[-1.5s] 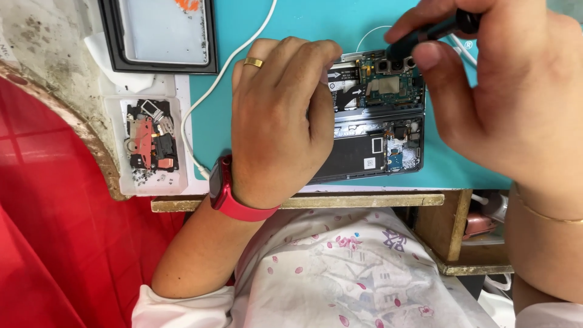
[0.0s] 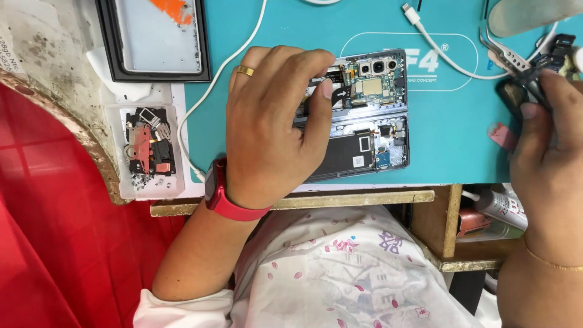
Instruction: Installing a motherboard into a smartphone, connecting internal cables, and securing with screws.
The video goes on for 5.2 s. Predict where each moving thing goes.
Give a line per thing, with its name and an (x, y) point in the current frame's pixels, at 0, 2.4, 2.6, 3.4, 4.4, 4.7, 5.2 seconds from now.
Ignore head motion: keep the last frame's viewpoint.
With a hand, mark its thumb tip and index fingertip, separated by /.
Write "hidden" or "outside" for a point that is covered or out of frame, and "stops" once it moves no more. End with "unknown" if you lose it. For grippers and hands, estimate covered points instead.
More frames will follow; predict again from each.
L-shaped green motherboard: hidden hidden (454, 168) (378, 142) (358, 144) (352, 139) (387, 124)
left hand: (318, 79)/(330, 70) (253, 112)/(259, 91) (220, 153)/(232, 141) (279, 167)/(295, 151) (265, 156)/(277, 153) (270, 156)/(279, 152) (281, 172)/(290, 162)

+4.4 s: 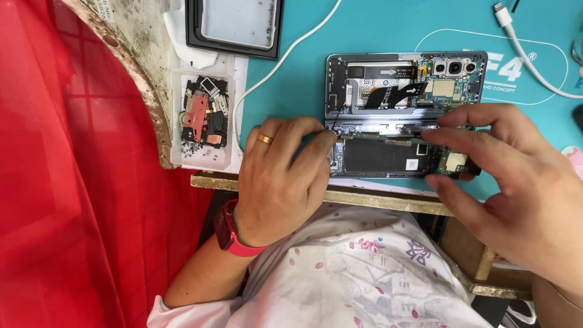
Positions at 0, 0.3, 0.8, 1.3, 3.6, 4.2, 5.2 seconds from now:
L-shaped green motherboard: (414, 143) (409, 137) (451, 127) (472, 132) hidden (285, 225) (280, 231)
left hand: (317, 141)/(330, 139) (322, 141)/(333, 139) (331, 159)/(346, 150) (335, 179)/(342, 166) (336, 199)/(325, 171) (276, 229)/(297, 218) (278, 236)/(291, 226)
right hand: (434, 173)/(429, 138) (429, 180)/(437, 139) (473, 159)/(486, 150) (495, 171)/(512, 158) unknown

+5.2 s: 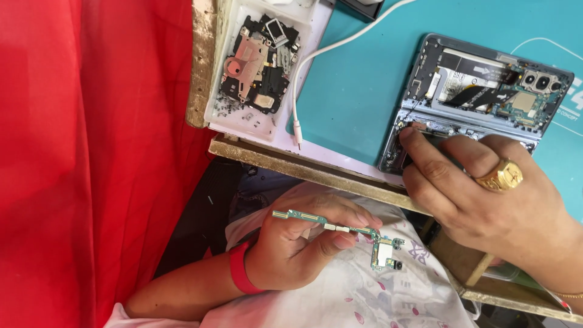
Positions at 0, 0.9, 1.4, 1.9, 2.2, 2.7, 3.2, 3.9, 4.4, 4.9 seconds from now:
opened foldable smartphone: (474, 118) (474, 118) (474, 118) (474, 118) (476, 121) (479, 120) (484, 119) (494, 119) (522, 121) (522, 121)
L-shaped green motherboard: (351, 231) (508, 158) (501, 146) (516, 149) (518, 147) (522, 150) (537, 154) (507, 147) (487, 143) (504, 142)
left hand: (352, 237)/(362, 225) (445, 168)/(443, 151) (425, 127)/(448, 115) (497, 160)/(493, 169) (516, 166)/(516, 161) (522, 151)/(523, 155) (530, 140)/(522, 166) (524, 130)/(526, 157) (449, 124)/(453, 111) (439, 139)/(457, 132)
right hand: (427, 180)/(414, 169) (546, 204)/(560, 186) (539, 177)/(525, 162) (540, 177)/(533, 167) (548, 169)/(545, 162) (542, 171)/(536, 163) (542, 173)/(534, 169) (545, 176)/(529, 169) (532, 180)/(523, 161) (532, 171)/(519, 160)

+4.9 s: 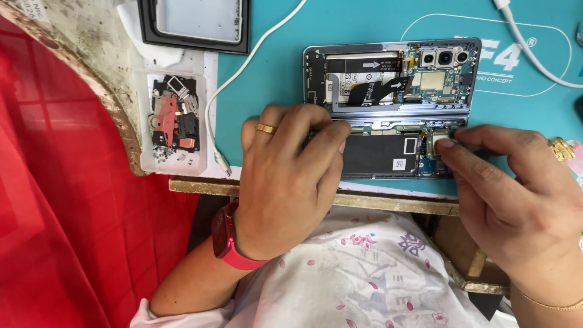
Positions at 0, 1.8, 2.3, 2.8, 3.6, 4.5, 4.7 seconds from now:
L-shaped green motherboard: (408, 128) (428, 131) (425, 136) (418, 134) (427, 132) (398, 127) (399, 130)
curved metal tweezers: hidden hidden (490, 193) (462, 180) (564, 163) (561, 171) (561, 171)
left hand: (333, 142)/(346, 132) (411, 130)/(428, 136) (418, 134)/(428, 138) (421, 128)/(433, 136) (417, 128)/(441, 132) (357, 166)/(360, 123) (327, 155)/(335, 135)
right hand: (461, 148)/(441, 141) outside (490, 186)/(489, 176) (469, 177)/(467, 177) (553, 163)/(554, 151) (460, 177)/(452, 172) (444, 188)/(438, 183)

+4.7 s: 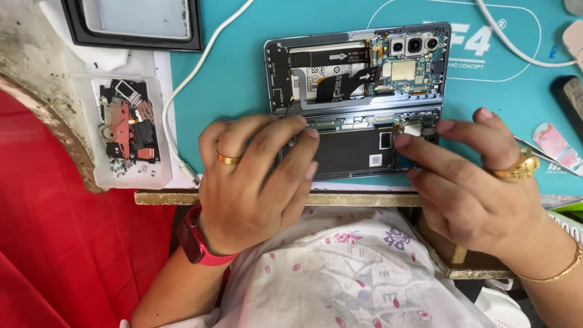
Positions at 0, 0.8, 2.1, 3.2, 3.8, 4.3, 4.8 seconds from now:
left hand: (303, 156)/(311, 134) (256, 154)/(277, 147) (255, 154)/(271, 147) (255, 178)/(251, 174) (243, 155)/(252, 150) (274, 129)/(277, 104) (270, 119)/(280, 128)
right hand: (428, 181)/(422, 176) (409, 168)/(404, 164) (424, 153)/(417, 158) (333, 176)/(339, 174) (325, 176)/(328, 171) (431, 157)/(434, 174) (443, 154)/(473, 154)

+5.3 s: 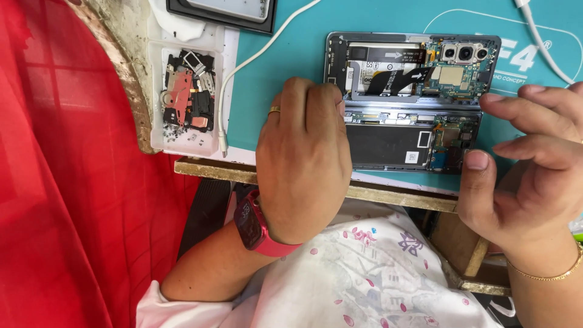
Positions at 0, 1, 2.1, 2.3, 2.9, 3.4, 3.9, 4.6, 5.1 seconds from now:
left hand: (331, 101)/(335, 109) (332, 115)/(335, 118) (325, 116)/(337, 108) (324, 116)/(337, 107) (324, 115)/(336, 107) (334, 111)/(336, 108) (333, 114)/(329, 101) (323, 108)/(323, 93) (306, 116)/(325, 101)
right hand: (481, 154)/(511, 155) (438, 136)/(468, 127) (375, 109)/(431, 22) (374, 110)/(418, 36) (371, 108)/(407, 33) (380, 109)/(412, 48) (374, 105)/(416, 41) (373, 97)/(419, 46) unknown

